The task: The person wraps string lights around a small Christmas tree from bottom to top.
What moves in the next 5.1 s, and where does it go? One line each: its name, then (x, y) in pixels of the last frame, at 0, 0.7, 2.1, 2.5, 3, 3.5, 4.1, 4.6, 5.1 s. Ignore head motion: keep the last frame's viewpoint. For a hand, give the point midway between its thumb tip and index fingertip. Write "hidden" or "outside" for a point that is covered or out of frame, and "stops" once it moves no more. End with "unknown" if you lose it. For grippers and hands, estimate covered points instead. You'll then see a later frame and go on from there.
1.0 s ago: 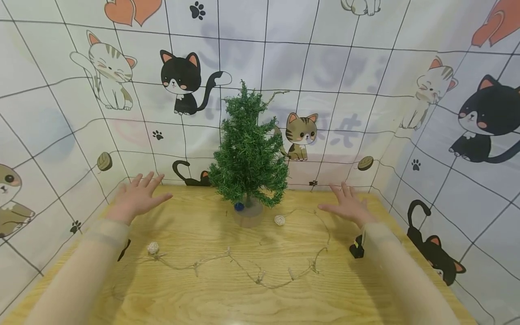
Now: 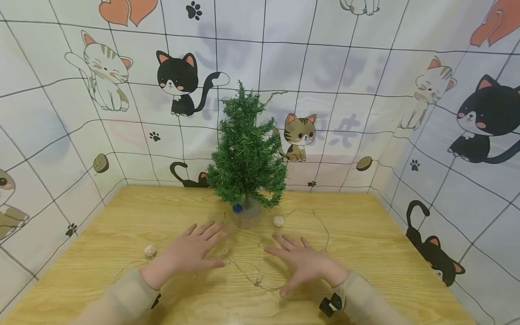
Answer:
string lights with white wicker balls: (247, 274) (260, 284) (258, 266) (263, 265) (258, 250) (252, 242) (226, 215) (191, 194) (145, 188)
left hand: (231, 245) (263, 268) (264, 279) (265, 269) (258, 253) (250, 242) (218, 213) (179, 189) (119, 176)
right hand: (276, 269) (280, 289) (271, 275) (273, 269) (273, 261) (265, 255) (267, 253) (273, 248) (277, 255)

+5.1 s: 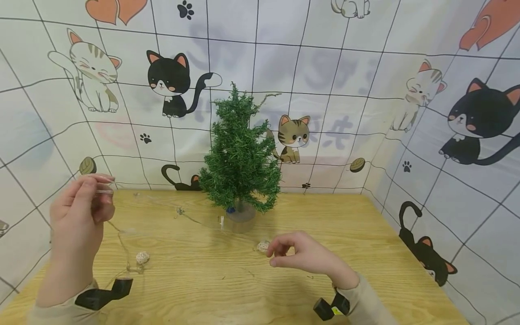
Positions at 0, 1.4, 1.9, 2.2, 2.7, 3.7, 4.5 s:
string lights with white wicker balls: (134, 192) (82, 212) (93, 225) (100, 201) (117, 171) (151, 85) (212, 53)
left hand: (106, 181) (22, 178) (37, 179) (43, 179) (63, 178) (109, 63) (181, 26)
right hand: (272, 260) (245, 238) (245, 190) (256, 168) (280, 156) (290, 151) (292, 160)

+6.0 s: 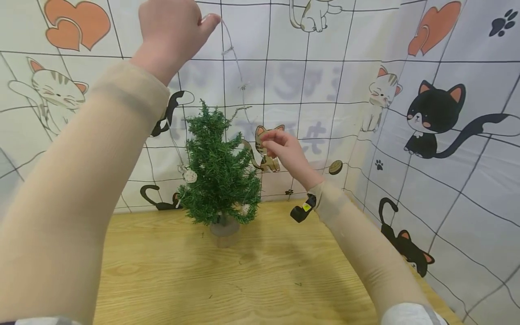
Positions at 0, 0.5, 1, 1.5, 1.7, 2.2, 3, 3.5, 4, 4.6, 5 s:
string lights with white wicker balls: (232, 51) (237, 51) (210, 70) (185, 103) (181, 109) (169, 137) (135, 160) (133, 162) (165, 185) (206, 185) (179, 145)
left hand: (202, 28) (203, 28) (180, 56) (158, 92) (159, 104) (145, 137) (79, 142) (57, 143) (135, 183) (183, 173) (162, 155)
right hand: (264, 141) (256, 129) (259, 139) (253, 141) (254, 143) (253, 149) (257, 157) (260, 161) (221, 174) (191, 161) (188, 141)

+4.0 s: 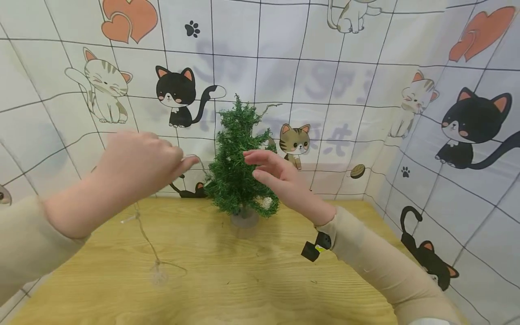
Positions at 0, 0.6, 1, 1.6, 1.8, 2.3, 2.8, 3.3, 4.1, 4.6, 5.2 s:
string lights with white wicker balls: (205, 172) (240, 175) (215, 136) (222, 124) (229, 141) (234, 131) (215, 127) (240, 133) (256, 156) (259, 172) (257, 139)
left hand: (179, 167) (221, 162) (199, 144) (173, 138) (172, 143) (161, 120) (127, 100) (165, 112) (212, 137) (250, 130) (221, 106)
right hand: (253, 166) (228, 152) (224, 133) (232, 120) (243, 138) (252, 136) (234, 136) (263, 140) (292, 176) (269, 202) (269, 155)

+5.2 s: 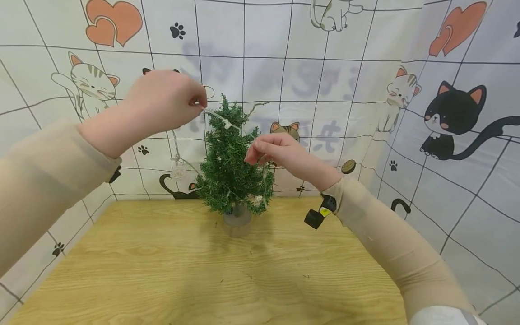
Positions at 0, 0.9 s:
string lights with white wicker balls: (242, 137) (238, 116)
left hand: (205, 106) (172, 79)
right hand: (254, 153) (272, 120)

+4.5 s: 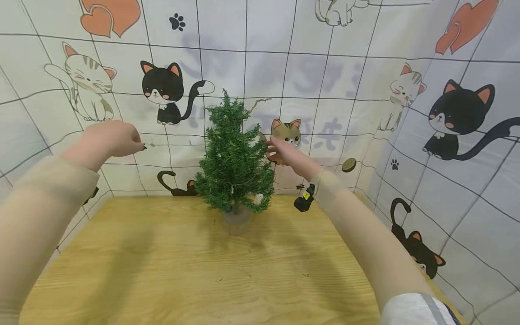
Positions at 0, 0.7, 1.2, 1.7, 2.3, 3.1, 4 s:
string lights with white wicker balls: (232, 162) (228, 171) (231, 185) (218, 174) (216, 166) (239, 148) (256, 142)
left hand: (141, 148) (169, 189) (199, 184) (181, 139) (198, 134) (198, 97) (237, 62)
right hand: (271, 139) (241, 160) (203, 178) (208, 170) (203, 160) (247, 111) (277, 112)

